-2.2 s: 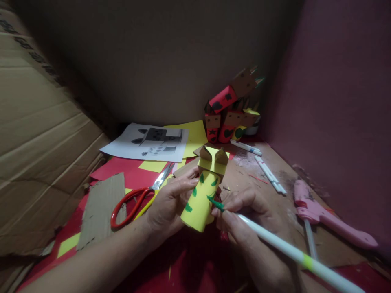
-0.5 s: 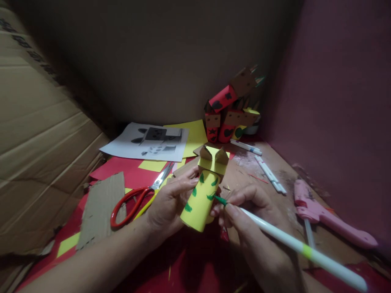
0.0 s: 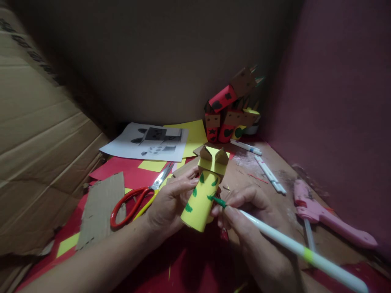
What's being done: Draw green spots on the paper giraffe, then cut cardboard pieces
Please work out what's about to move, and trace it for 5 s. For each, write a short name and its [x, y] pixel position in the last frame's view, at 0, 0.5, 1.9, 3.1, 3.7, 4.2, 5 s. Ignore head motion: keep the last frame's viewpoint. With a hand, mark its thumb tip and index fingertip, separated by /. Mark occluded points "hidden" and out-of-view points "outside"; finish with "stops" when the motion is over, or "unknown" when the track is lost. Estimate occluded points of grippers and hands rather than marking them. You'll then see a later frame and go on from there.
white marker with green tip: [283, 240] [282, 237] [283, 239] [282, 238] [283, 233] [283, 236] [284, 231]
right hand: [225, 206]/[229, 210] [226, 205]/[230, 210] [227, 203]/[231, 205] [227, 204]/[229, 207] [230, 201]/[230, 204] [228, 203]/[230, 206] [230, 198]/[231, 202]

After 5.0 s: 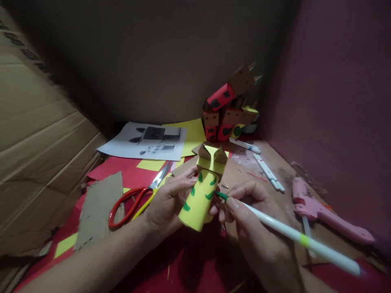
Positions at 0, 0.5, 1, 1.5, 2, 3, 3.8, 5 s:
white marker with green tip: [282, 229] [283, 227] [280, 229] [279, 227] [279, 228] [279, 233] [277, 235] [277, 247]
left hand: [201, 181]/[213, 174] [198, 179]/[213, 172] [200, 180]/[216, 167] [199, 180]/[215, 168] [200, 180]/[215, 168] [200, 181]/[214, 166] [200, 181]/[214, 166] [194, 179]/[214, 185]
right hand: [228, 197]/[229, 200] [230, 198]/[229, 201] [227, 201]/[227, 201] [226, 198]/[227, 202] [225, 196]/[226, 201] [223, 203]/[225, 208] [223, 207]/[225, 211] [218, 212]/[221, 217]

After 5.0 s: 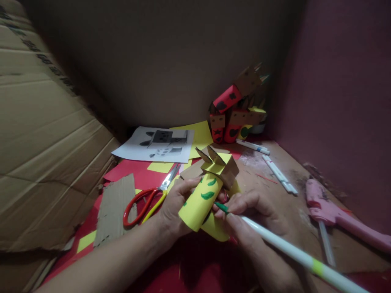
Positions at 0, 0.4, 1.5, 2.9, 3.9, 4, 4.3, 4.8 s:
white marker with green tip: [290, 250] [284, 250] [285, 247] [285, 244] [287, 244] [286, 245] [294, 243] [296, 243]
left hand: [203, 180]/[222, 186] [206, 183]/[222, 187] [207, 183]/[220, 186] [208, 184]/[219, 182] [209, 185]/[219, 181] [209, 185]/[218, 181] [206, 182]/[222, 188] [205, 181]/[222, 189]
right hand: [228, 213]/[231, 218] [224, 212]/[227, 219] [225, 209]/[229, 219] [228, 209]/[229, 217] [228, 208]/[230, 215] [227, 209]/[230, 217] [230, 206]/[234, 211] [233, 208]/[234, 210]

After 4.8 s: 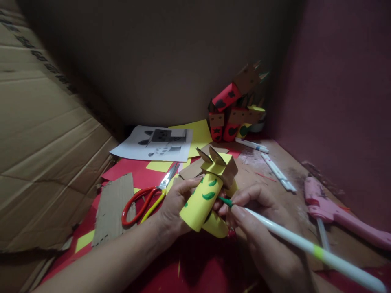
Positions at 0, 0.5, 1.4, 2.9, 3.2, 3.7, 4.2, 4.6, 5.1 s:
yellow paper giraffe with green spots: [208, 189] [208, 180] [217, 187] [215, 188] [216, 187] [216, 185] stops
white marker with green tip: [296, 240] [301, 238] [307, 238] [292, 242] [292, 245] [290, 243] [288, 241] [287, 239] [292, 240]
left hand: [204, 179]/[221, 188] [203, 176]/[216, 166] [212, 196]/[201, 163] [227, 224]/[210, 177] [225, 219]/[210, 176] [226, 219]/[210, 176] [229, 222]/[211, 178] [229, 218]/[214, 178] [227, 217]/[213, 178]
right hand: [232, 207]/[233, 208] [240, 203]/[241, 203] [254, 209]/[251, 210] [239, 211]/[241, 215] [239, 216]/[241, 220] [237, 215]/[240, 219] [235, 216]/[239, 219] [234, 216]/[239, 219] [238, 211]/[241, 216]

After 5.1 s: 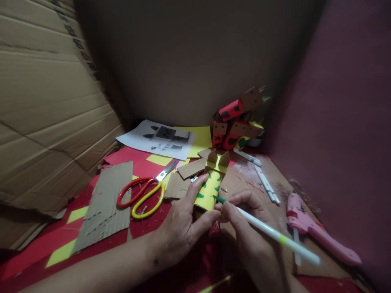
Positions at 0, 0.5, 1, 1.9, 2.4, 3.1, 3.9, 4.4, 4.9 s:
white marker with green tip: [266, 229] [268, 226] [267, 224] [267, 234] [266, 233] [271, 231] [276, 230] [271, 229] [268, 224]

